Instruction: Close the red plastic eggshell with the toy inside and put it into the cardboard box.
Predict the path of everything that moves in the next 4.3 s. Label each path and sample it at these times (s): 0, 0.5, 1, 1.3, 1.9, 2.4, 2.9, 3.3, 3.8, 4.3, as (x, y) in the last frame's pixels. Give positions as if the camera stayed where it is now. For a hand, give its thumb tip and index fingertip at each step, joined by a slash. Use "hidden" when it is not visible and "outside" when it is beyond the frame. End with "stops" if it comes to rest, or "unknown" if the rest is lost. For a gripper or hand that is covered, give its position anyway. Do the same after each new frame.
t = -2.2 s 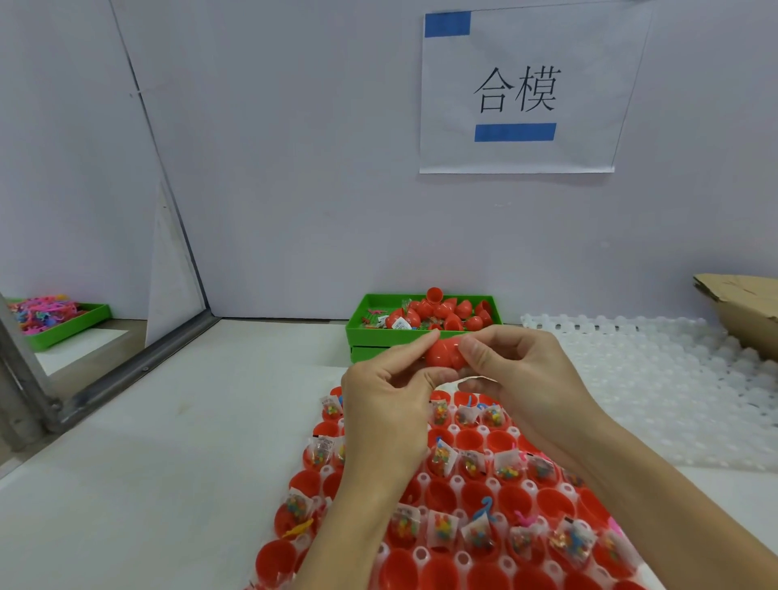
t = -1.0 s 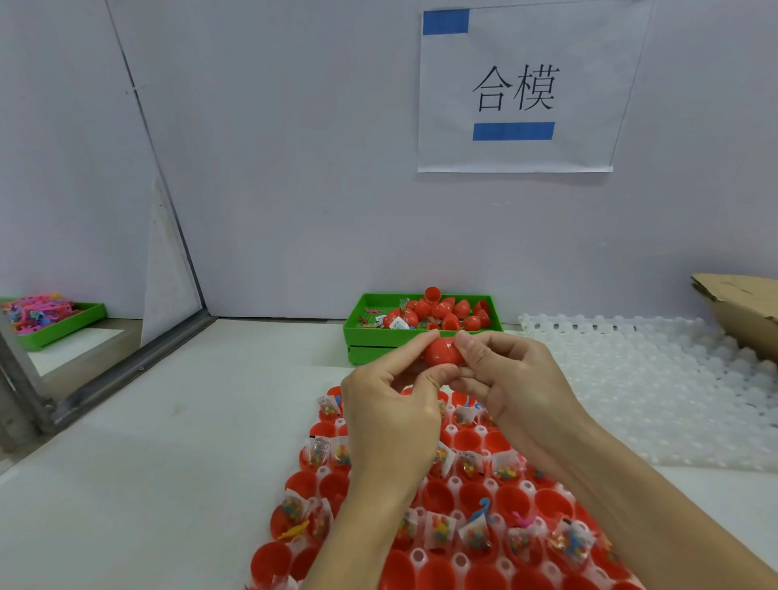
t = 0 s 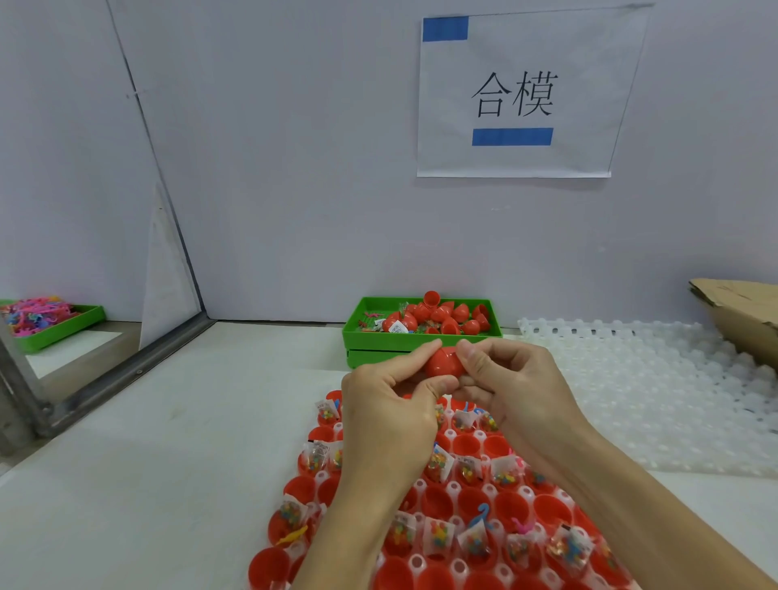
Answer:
red plastic eggshell with toy: (445, 364) (437, 366) (442, 368) (449, 372) (454, 358) (448, 363) (454, 348) (442, 360) (440, 347) (452, 360)
left hand: (448, 375)/(444, 337) (430, 377)/(437, 342) (428, 375)/(450, 342) (434, 382)/(452, 348) (451, 369)/(463, 326) (465, 374)/(460, 341) (445, 342)/(435, 334) (427, 352)/(436, 341) (428, 351)/(431, 330) (468, 372)/(457, 330)
right hand: (461, 344)/(444, 356) (447, 344)/(434, 359) (454, 353)/(441, 369) (457, 360)/(445, 369) (463, 334)/(428, 349) (443, 359)/(425, 346) (440, 375)/(443, 320) (426, 390)/(430, 314) (453, 351)/(449, 331) (470, 344)/(453, 353)

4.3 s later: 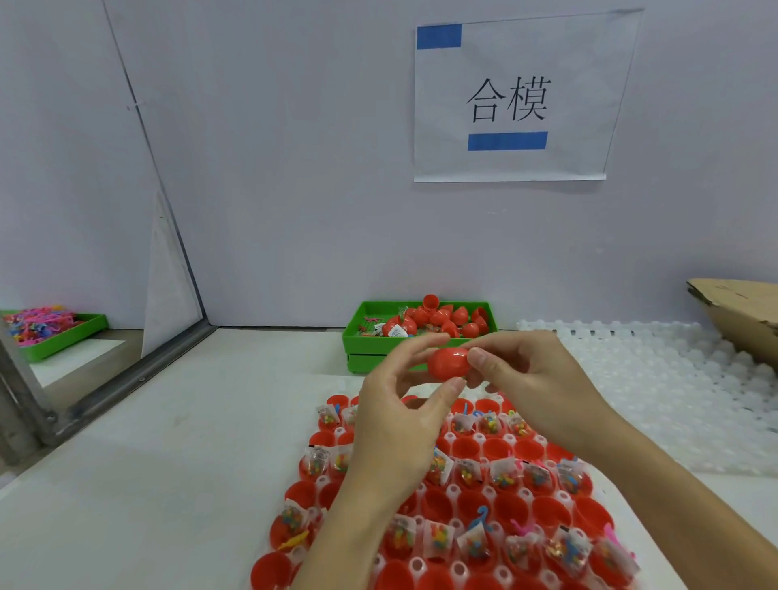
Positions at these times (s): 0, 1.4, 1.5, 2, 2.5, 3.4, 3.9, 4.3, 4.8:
red plastic eggshell with toy: (450, 364) (451, 359) (451, 358) (450, 362) (453, 370) (457, 384) (452, 381) (445, 367) (444, 363)
left hand: (465, 376)/(454, 334) (468, 368)/(456, 336) (471, 370)/(460, 334) (459, 378)/(452, 338) (452, 382)/(452, 346) (441, 394)/(465, 372) (450, 393)/(467, 360) (433, 374)/(462, 349) (471, 379)/(438, 335)
right hand: (467, 347)/(450, 357) (461, 356)/(449, 337) (462, 355)/(450, 338) (466, 362)/(450, 341) (459, 363)/(451, 350) (461, 380)/(456, 377) (447, 388)/(452, 366) (451, 350)/(420, 364) (445, 357)/(425, 346)

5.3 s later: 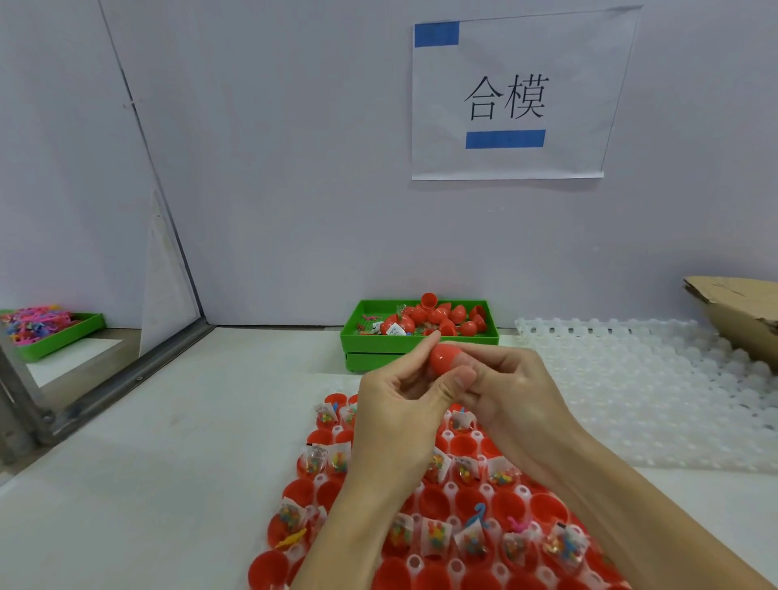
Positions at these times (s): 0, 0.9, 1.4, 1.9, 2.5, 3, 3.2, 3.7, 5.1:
red plastic eggshell with toy: (445, 360) (456, 367) (446, 364) (464, 368) (444, 362) (446, 367) (446, 371) (447, 377) (457, 365)
left hand: (471, 379)/(443, 326) (437, 375)/(458, 337) (461, 374)/(455, 335) (475, 385)/(476, 348) (445, 370)/(456, 328) (446, 378)/(454, 340) (438, 383)/(445, 344) (429, 382)/(436, 345) (475, 377)/(461, 336)
right hand: (450, 360)/(429, 347) (466, 343)/(428, 365) (453, 360)/(421, 366) (480, 342)/(423, 366) (461, 341)/(440, 344) (451, 355)/(445, 350) (450, 360)/(444, 354) (444, 369)/(438, 365) (451, 377)/(430, 359)

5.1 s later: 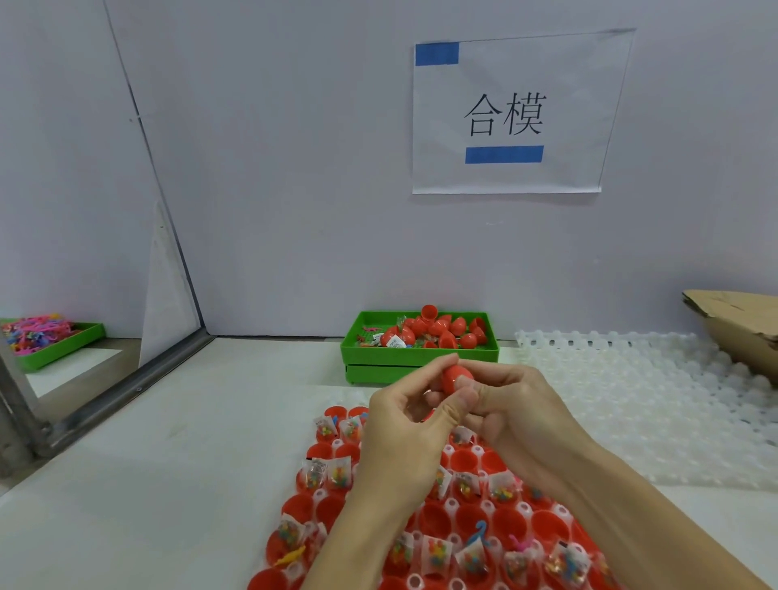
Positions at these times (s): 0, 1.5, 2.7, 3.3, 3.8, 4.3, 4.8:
red plastic eggshell with toy: (457, 380) (436, 374) (451, 387) (457, 393) (455, 382) (468, 378) (457, 377)
left hand: (475, 393)/(461, 350) (471, 378)/(439, 366) (448, 393)/(478, 388) (434, 397)/(462, 390) (458, 387)/(465, 360) (458, 390)/(474, 352) (477, 385)/(456, 342)
right hand: (451, 391)/(431, 373) (456, 357)/(438, 343) (451, 386)/(440, 374) (463, 394)/(441, 379) (469, 366)/(452, 360) (473, 363)/(430, 377) (448, 364)/(427, 353)

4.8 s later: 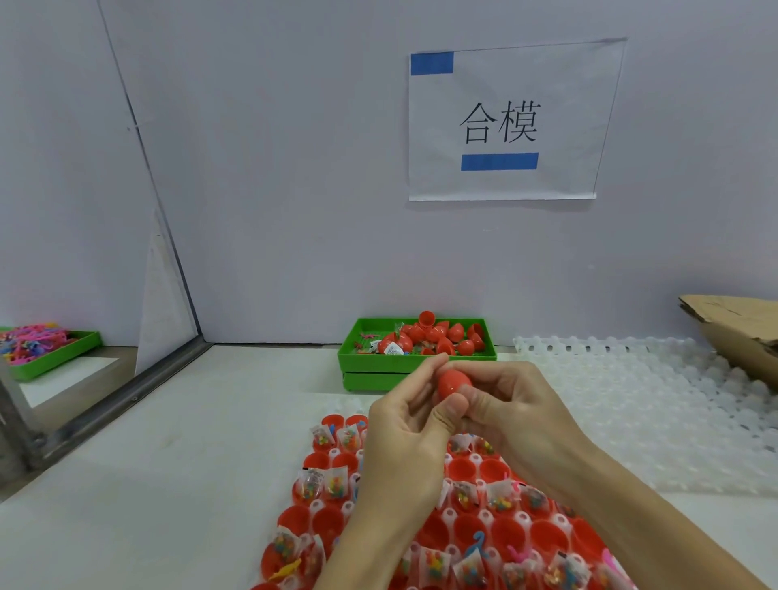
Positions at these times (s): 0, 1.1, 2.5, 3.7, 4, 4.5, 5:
red plastic eggshell with toy: (453, 386) (468, 381) (455, 362) (453, 361) (491, 318) (511, 311) (517, 312)
left hand: (473, 394)/(453, 350) (474, 397)/(469, 370) (465, 380)/(449, 349) (463, 365)/(457, 353) (497, 317)/(496, 318) (513, 310)/(518, 311) (524, 325)/(523, 322)
right hand: (444, 374)/(423, 361) (468, 353)/(422, 380) (482, 350)/(463, 341) (466, 356)/(462, 341) (504, 319)/(508, 301) (527, 313)/(524, 292) (533, 310)/(529, 291)

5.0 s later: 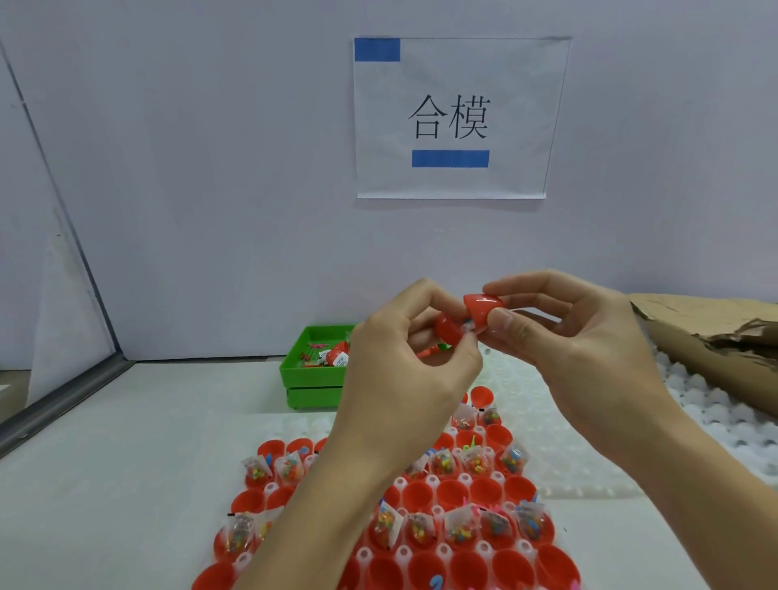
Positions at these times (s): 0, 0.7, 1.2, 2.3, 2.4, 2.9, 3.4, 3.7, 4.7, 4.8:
left hand: (480, 333)/(479, 329) (475, 324)/(478, 334) (487, 322)/(483, 306) (481, 318)/(492, 316) (482, 326)/(491, 323) (502, 334)/(488, 283) (486, 324)/(480, 295) (491, 340)/(483, 288) (470, 336)/(486, 309) (460, 336)/(490, 323)
right hand: (490, 315)/(484, 293) (482, 324)/(483, 301) (491, 325)/(487, 299) (485, 320)/(490, 301) (487, 322)/(490, 303) (498, 315)/(495, 301) (491, 319)/(489, 305) (499, 316)/(494, 302) (492, 335)/(483, 305) (483, 336)/(483, 312)

